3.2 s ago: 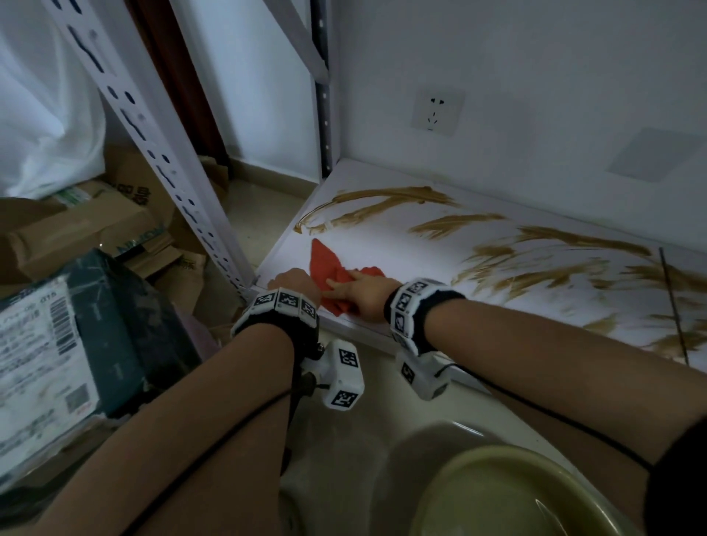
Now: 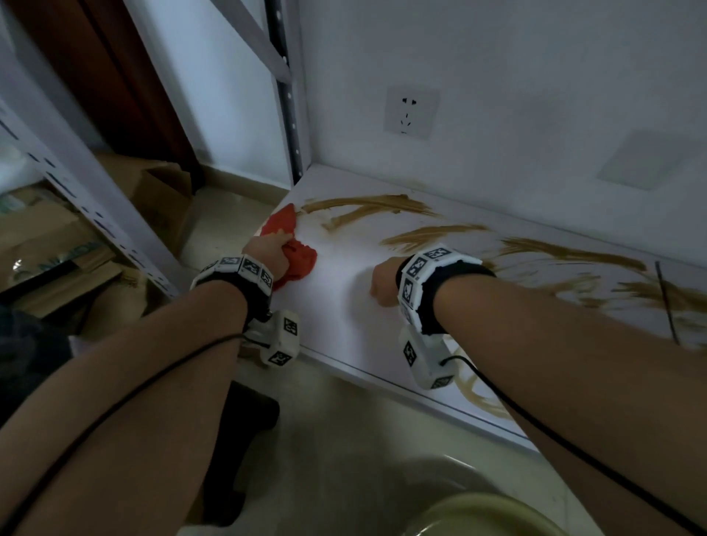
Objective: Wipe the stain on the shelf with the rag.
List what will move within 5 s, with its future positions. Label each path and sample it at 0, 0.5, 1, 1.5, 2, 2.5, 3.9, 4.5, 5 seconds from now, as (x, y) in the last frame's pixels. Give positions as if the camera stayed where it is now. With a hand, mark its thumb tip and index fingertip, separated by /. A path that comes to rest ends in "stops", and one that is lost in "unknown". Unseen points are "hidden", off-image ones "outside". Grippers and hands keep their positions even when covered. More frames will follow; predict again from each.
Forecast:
red rag: (287, 245) (342, 266) (312, 255) (304, 260) (298, 250) (339, 236) (343, 259) (306, 262) (306, 228)
left hand: (283, 251)/(287, 230) (325, 266)/(345, 250) (310, 264)/(317, 240) (256, 238)/(258, 241) (259, 250)/(258, 257) (261, 245)/(265, 256) (260, 246)/(263, 257) (259, 248)/(258, 257) (260, 246)/(262, 250)

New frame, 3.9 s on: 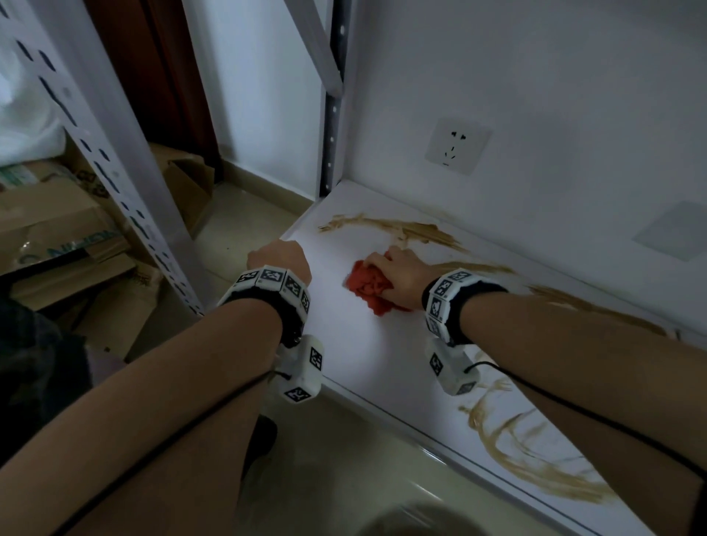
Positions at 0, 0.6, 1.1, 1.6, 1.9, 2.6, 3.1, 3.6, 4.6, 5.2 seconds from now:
red rag: (371, 285) (335, 284) (337, 247) (330, 235) (326, 210) (322, 213) (370, 218) (382, 200) (414, 218) hidden
left hand: (290, 259)/(294, 273) (288, 262)/(288, 272) (290, 260)/(289, 263) (288, 252)/(282, 255) (290, 248)/(287, 250) (290, 244)/(287, 248) (293, 244)/(287, 248) (295, 245)/(290, 250) (295, 247)/(293, 257) (303, 255)/(296, 254)
right hand: (377, 290)/(365, 261) (343, 303)/(315, 284) (334, 263)/(320, 244) (335, 266)/(304, 246) (333, 238)/(307, 221) (327, 237)/(304, 216) (378, 248)/(352, 221) (384, 227)/(365, 200) (413, 248)/(392, 215) unknown

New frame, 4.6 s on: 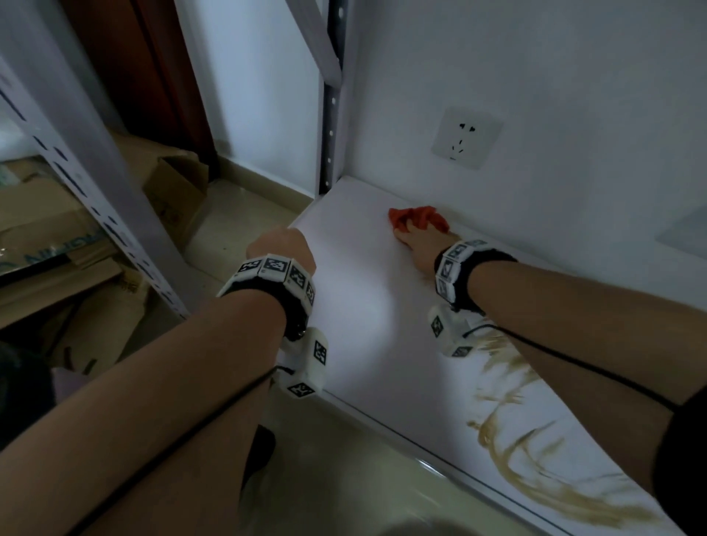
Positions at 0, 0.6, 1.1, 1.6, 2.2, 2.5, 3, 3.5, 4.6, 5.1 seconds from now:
red rag: (418, 219) hidden hidden (399, 206) (364, 187) (343, 199) (370, 195) (350, 228) (389, 217) (421, 232)
left hand: (291, 251)/(290, 261) (300, 260)/(292, 258) (299, 258)/(291, 259) (305, 253)/(297, 256) (304, 247)/(300, 255) (310, 247)/(304, 255) (305, 250)/(302, 257) (311, 249)/(308, 255) (349, 263)/(345, 267) (356, 258)/(356, 266)

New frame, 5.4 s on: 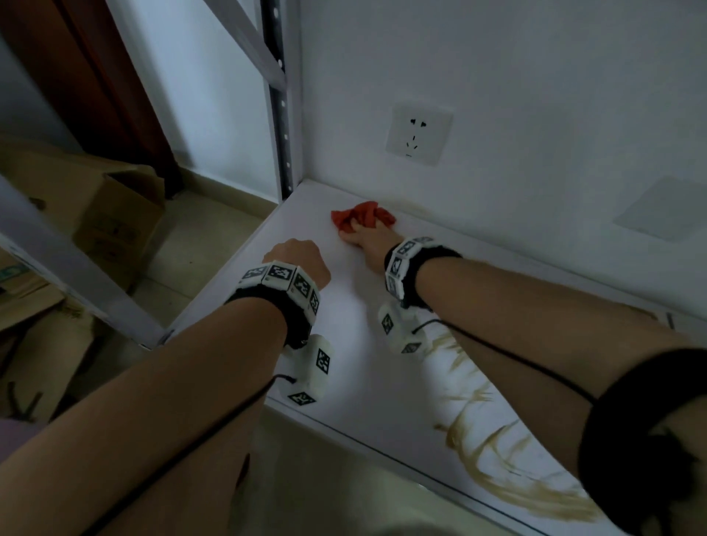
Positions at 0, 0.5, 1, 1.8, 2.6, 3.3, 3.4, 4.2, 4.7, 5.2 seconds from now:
red rag: (362, 217) (434, 229) (404, 221) (424, 236) (402, 258) (420, 264) (418, 251) (425, 235) (378, 230) (381, 250)
left hand: (313, 264)/(311, 273) (311, 264)/(312, 274) (309, 268)/(310, 279) (309, 269)/(310, 279) (303, 278)/(305, 276) (299, 278)/(301, 276) (302, 276)/(303, 275) (299, 273)/(306, 270) stops
right hand: (367, 247)/(346, 218) (427, 258)/(409, 232) (398, 244)/(384, 224) (413, 264)/(403, 240) (413, 278)/(399, 240) (420, 279)/(405, 262) (401, 264)/(394, 254) (423, 255)/(414, 227) (390, 253)/(368, 224) (384, 269)/(367, 246)

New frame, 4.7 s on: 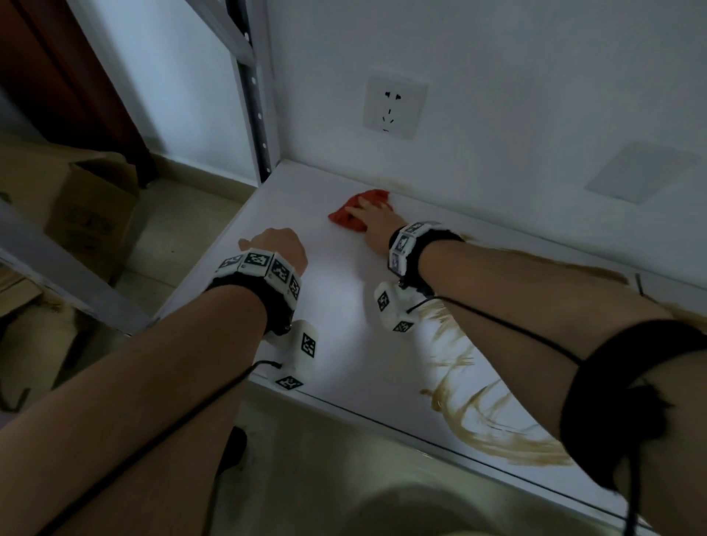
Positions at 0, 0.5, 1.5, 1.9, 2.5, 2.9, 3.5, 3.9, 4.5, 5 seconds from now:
red rag: (359, 209) (362, 229) (339, 278) (392, 251) (365, 315) (383, 288) (409, 310) (364, 323) (446, 333) (372, 382)
left hand: (286, 252)/(292, 256) (286, 252)/(289, 252) (284, 255)/(288, 244) (286, 270)/(291, 267) (282, 301)/(281, 304) (276, 331)/(286, 324) (276, 343)/(283, 314) (282, 347)/(285, 311) (301, 388)/(304, 349) (312, 395)/(302, 359)
right hand: (372, 231)/(349, 204) (366, 247)/(349, 225) (342, 305)/(321, 277) (394, 275)/(380, 244) (378, 344)/(348, 309) (385, 315)/(367, 279) (421, 343)/(391, 304) (365, 357)/(335, 320) (445, 397)/(428, 324) (376, 413)/(343, 385)

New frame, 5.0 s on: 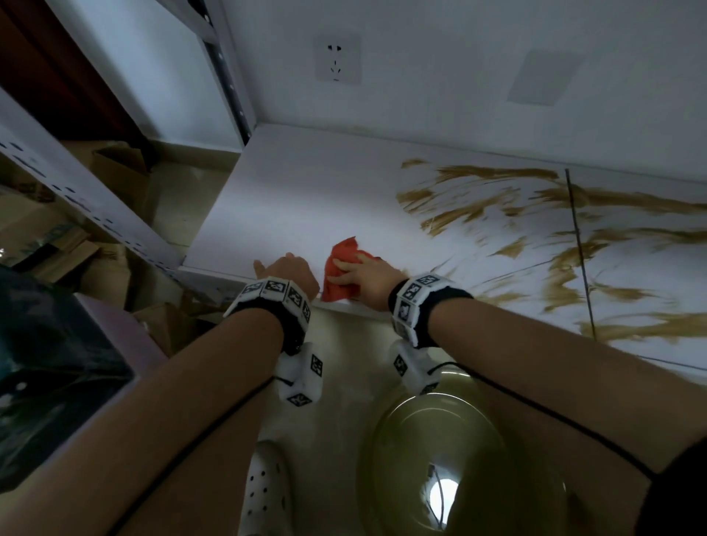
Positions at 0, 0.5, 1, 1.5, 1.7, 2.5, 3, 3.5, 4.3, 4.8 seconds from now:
red rag: (346, 270) (363, 244) (417, 247) (388, 273) (430, 255) (468, 272) (416, 297) (426, 282) (460, 292) (536, 303)
left hand: (303, 281)/(294, 264) (301, 283)/(293, 257) (303, 281)/(293, 258) (312, 280)/(299, 269) (306, 280)/(293, 261) (347, 290)/(353, 296) (351, 288)/(355, 299) (355, 293)/(358, 303) (360, 293)/(360, 302) (374, 285)/(378, 301)
right hand: (351, 288)/(326, 276) (371, 274)/(345, 246) (420, 282)/(402, 244) (399, 293)/(368, 274) (420, 289)/(412, 251) (469, 307)/(447, 267) (431, 322)/(396, 298) (428, 311)/(400, 280) (462, 321)/(433, 288) (546, 336)/(515, 291)

